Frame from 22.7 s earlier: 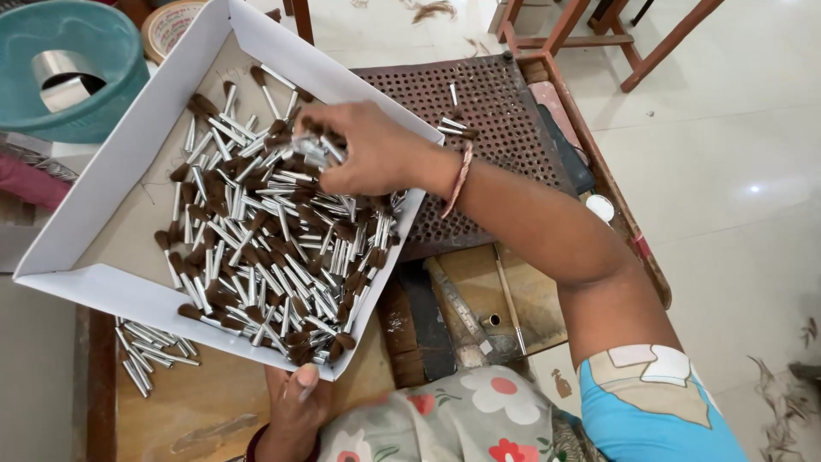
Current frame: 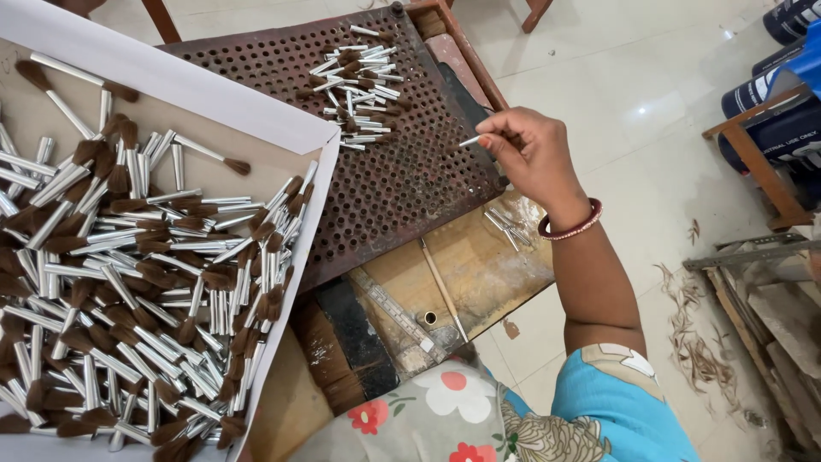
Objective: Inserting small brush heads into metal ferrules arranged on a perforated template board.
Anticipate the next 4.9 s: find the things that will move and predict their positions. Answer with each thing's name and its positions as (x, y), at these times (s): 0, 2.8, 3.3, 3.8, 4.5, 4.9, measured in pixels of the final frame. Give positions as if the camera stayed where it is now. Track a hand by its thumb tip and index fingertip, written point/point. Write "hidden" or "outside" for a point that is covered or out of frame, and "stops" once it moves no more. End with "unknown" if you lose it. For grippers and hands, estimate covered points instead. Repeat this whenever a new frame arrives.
brush head in silver ferrule: hidden hidden hidden (501, 169) (479, 203) (471, 204)
right hand: (479, 135)/(481, 129) (439, 138)/(471, 136) (449, 94)/(454, 98) (483, 166)/(486, 157) (492, 201)/(494, 193) (483, 202)/(490, 197)

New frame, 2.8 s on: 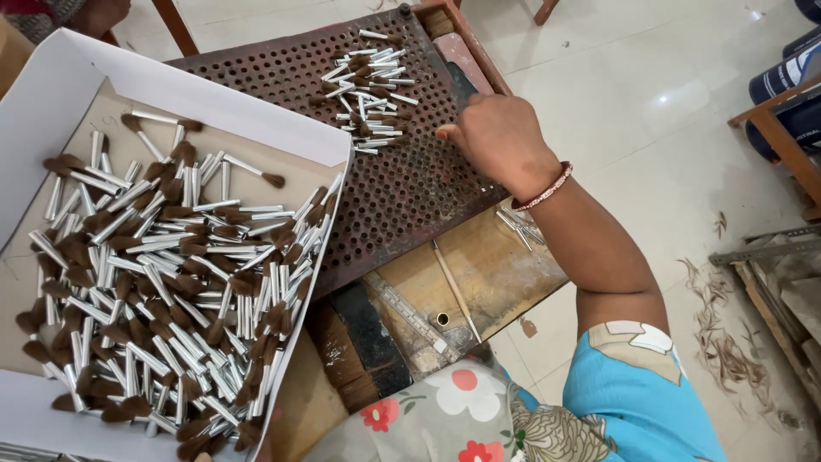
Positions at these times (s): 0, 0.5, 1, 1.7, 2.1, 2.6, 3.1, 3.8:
white cardboard box of brush heads: hidden hidden (150, 254) (148, 254) (149, 253) (146, 258) (147, 264) (144, 271)
brush head in silver ferrule: hidden hidden (504, 165) (481, 200) (474, 201) hidden hidden hidden
right hand: (441, 136)/(474, 132) (450, 91)/(455, 95) (485, 163)/(489, 153) (494, 198)/(497, 189) (485, 198)/(493, 193) (443, 188)/(471, 185) (386, 145)/(386, 137) (368, 145)/(359, 146)

